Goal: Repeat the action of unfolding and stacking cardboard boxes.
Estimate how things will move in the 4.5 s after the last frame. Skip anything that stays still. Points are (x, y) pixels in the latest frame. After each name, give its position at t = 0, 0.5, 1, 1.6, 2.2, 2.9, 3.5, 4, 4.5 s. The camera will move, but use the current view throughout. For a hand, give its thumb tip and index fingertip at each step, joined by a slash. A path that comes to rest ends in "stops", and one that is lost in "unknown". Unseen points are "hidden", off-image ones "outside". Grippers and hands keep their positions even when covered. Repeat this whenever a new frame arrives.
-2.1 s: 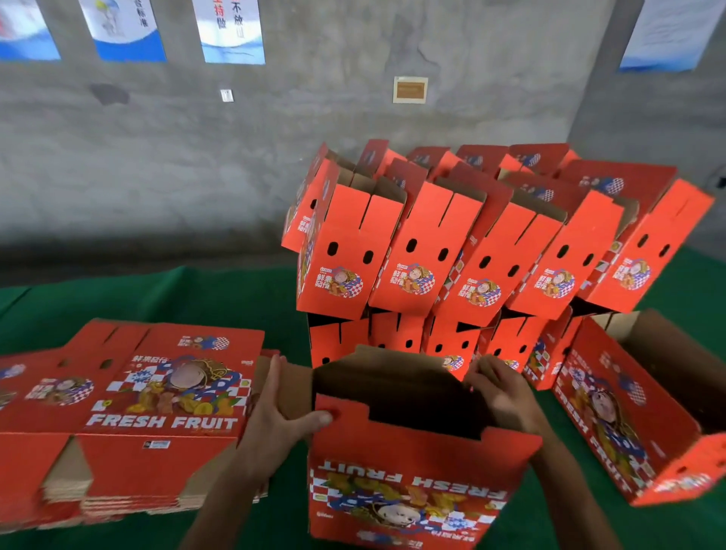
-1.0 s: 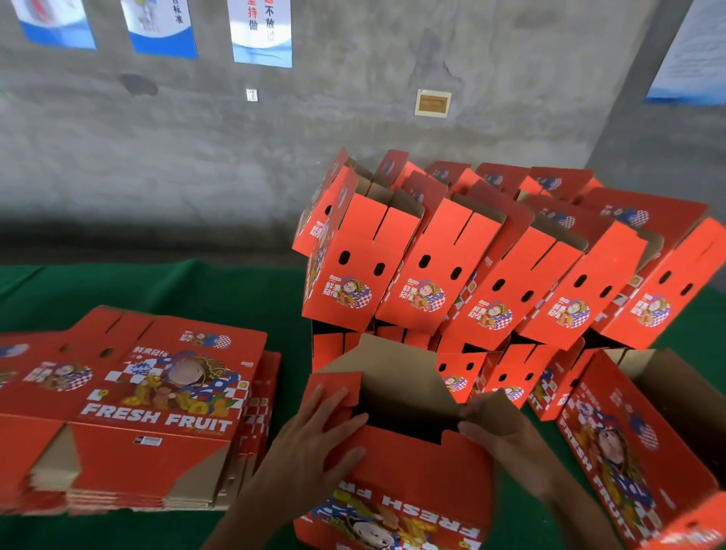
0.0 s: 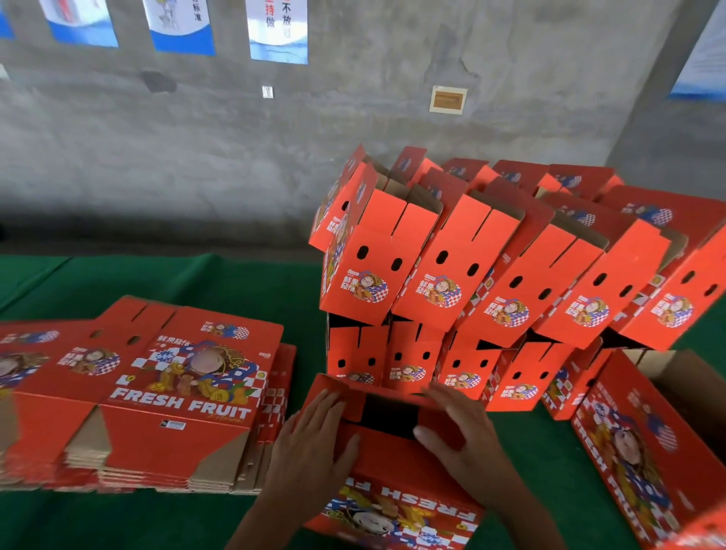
red fresh fruit cardboard box: (391, 465) (397, 462) (377, 457) (449, 424) (600, 470) (623, 448) (615, 451) stops
red fresh fruit cardboard box: (159, 383) (159, 383) (159, 383) (159, 383) (159, 383) (159, 383) (159, 383) (159, 383) (141, 382)
left hand: (358, 433)/(347, 399) (352, 423)/(350, 390) (342, 396)/(341, 372) (419, 419)/(414, 341) (620, 458)/(587, 421) (606, 435)/(583, 428) (363, 396)/(359, 374) (121, 440)/(92, 398) (50, 447)/(27, 413)
right hand: (420, 428)/(422, 386) (411, 408)/(431, 386) (457, 478)/(447, 485) (535, 476)/(517, 458) (612, 547)/(601, 530) (649, 535)/(637, 525) (412, 430)/(420, 425) (194, 441)/(212, 417) (195, 450)/(262, 414)

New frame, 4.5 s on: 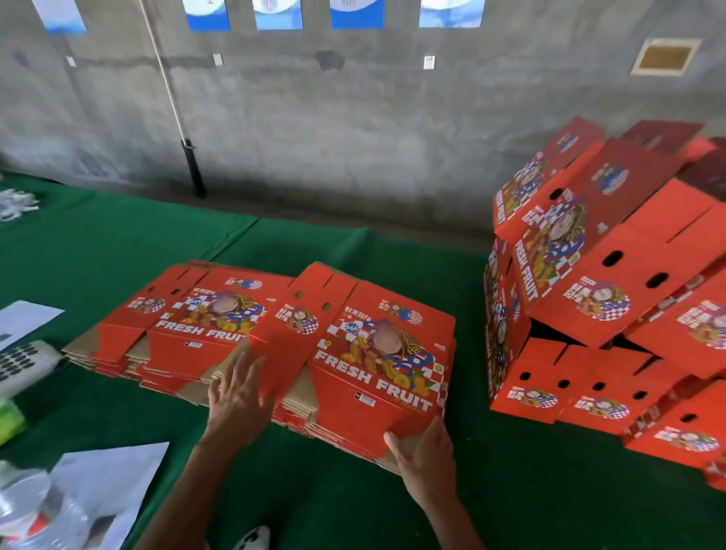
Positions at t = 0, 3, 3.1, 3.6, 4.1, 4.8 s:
red fresh fruit cardboard box: (354, 354) outside outside outside outside outside
left hand: (277, 387)/(261, 353) (663, 473)/(577, 376) (631, 473)/(572, 389) (590, 464)/(590, 401) (595, 439)/(588, 445) (580, 428)/(565, 399)
right hand: (386, 428)/(443, 411) outside outside outside outside outside

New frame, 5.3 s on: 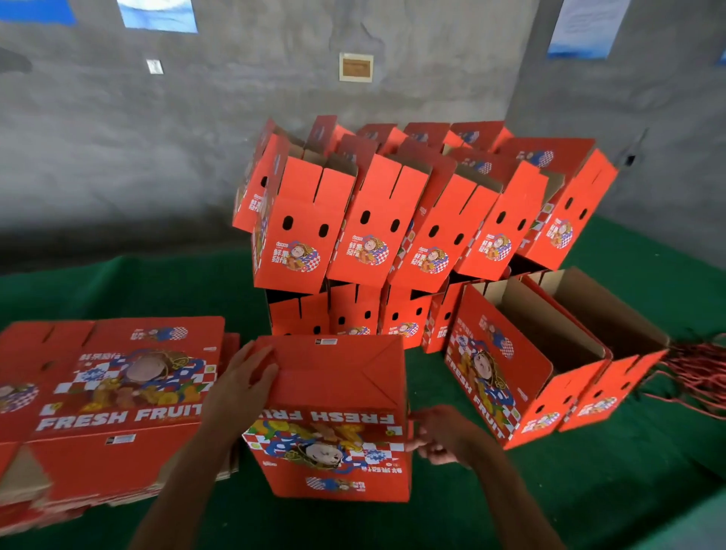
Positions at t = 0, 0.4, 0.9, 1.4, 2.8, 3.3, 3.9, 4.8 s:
red fresh fruit cardboard box: (331, 414) (320, 418) (380, 370) (455, 391) (482, 361) stops
red fresh fruit cardboard box: (102, 399) (102, 399) (102, 399) (102, 399) (102, 399) (81, 400) (72, 378) (102, 387)
left hand: (274, 363)/(269, 343) (263, 371)/(250, 347) (284, 341)/(304, 358) (431, 373)/(425, 384) (202, 375)/(203, 364) (25, 449)/outside outside outside
right hand: (415, 431)/(403, 432) (416, 434)/(396, 404) (447, 425)/(427, 395) (493, 464)/(479, 449) (271, 407)/(275, 383) (161, 437)/(190, 393) (157, 405)/(183, 357) (231, 301)/(228, 298)

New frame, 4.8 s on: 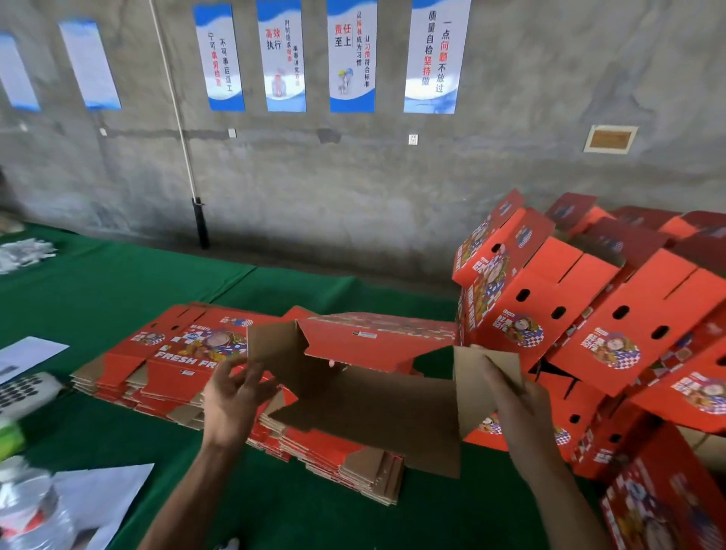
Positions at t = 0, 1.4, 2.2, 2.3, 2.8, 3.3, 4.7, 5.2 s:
red fresh fruit cardboard box: (374, 386) (535, 510) (533, 514) (537, 515) (535, 495) (537, 515) (478, 485) (532, 485)
left hand: (259, 362)/(257, 359) (426, 382)/(415, 351) (475, 448)/(472, 432) (474, 451)/(470, 448) (503, 446)/(512, 437) (496, 426)/(497, 407) (437, 422)/(446, 396) (448, 386)/(463, 408)
right hand: (481, 359)/(474, 353) (678, 509)/(695, 489) (687, 493)/(660, 491) (689, 499)/(657, 490) (605, 502)/(600, 462) (573, 500)/(590, 455) (582, 545)/(564, 515) outside/(579, 526)

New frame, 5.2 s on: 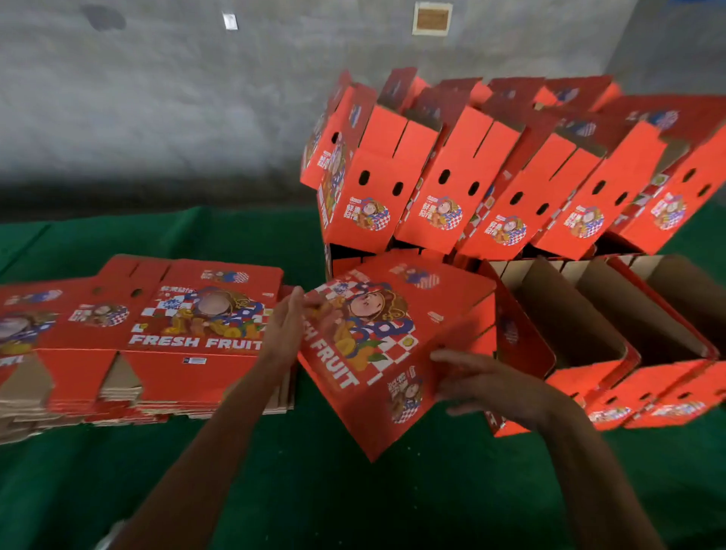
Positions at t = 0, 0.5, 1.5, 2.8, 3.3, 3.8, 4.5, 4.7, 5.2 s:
red fresh fruit cardboard box: (391, 346) (480, 351) (409, 277) stops
red fresh fruit cardboard box: (176, 325) (176, 325) (176, 325) (178, 321) (204, 281) (210, 319) (187, 332) (195, 314) (191, 325)
left hand: (302, 287)/(324, 304) (425, 323)/(426, 322) (358, 345)/(368, 346) (76, 368)/(57, 362) outside (33, 254)/(33, 234) (90, 277)/(33, 237) (90, 272)/(47, 231) (105, 271)/(104, 264)
right hand: (444, 397)/(426, 362) (453, 426)/(448, 406) (391, 395)/(390, 383) (241, 363)/(245, 348) (310, 237)/(319, 216) (294, 237)/(295, 222) (260, 251)/(259, 234) (276, 247)/(267, 226) (239, 275)/(248, 207)

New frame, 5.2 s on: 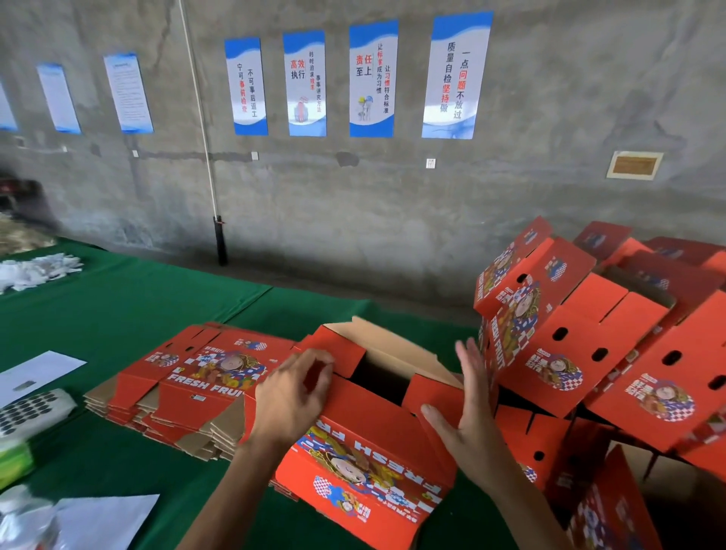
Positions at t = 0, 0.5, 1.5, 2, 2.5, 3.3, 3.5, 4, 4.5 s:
red fresh fruit cardboard box: (365, 429) (361, 432) (361, 432) (347, 430) (350, 372) (505, 485) (544, 528) (591, 535) (578, 543)
left hand: (331, 366)/(332, 360) (316, 381)/(324, 358) (347, 359)/(301, 341) (306, 356)/(276, 343) (233, 363)/(230, 337) (457, 412)/(477, 417) (501, 462)/(520, 454) (544, 518)/(537, 482) (537, 529)/(525, 501)
right hand: (423, 402)/(450, 345) (402, 422)/(421, 373) (432, 475)/(428, 476) (415, 496)/(414, 449) (406, 431)/(404, 378) outside/(485, 501) outside/(523, 549) outside outside

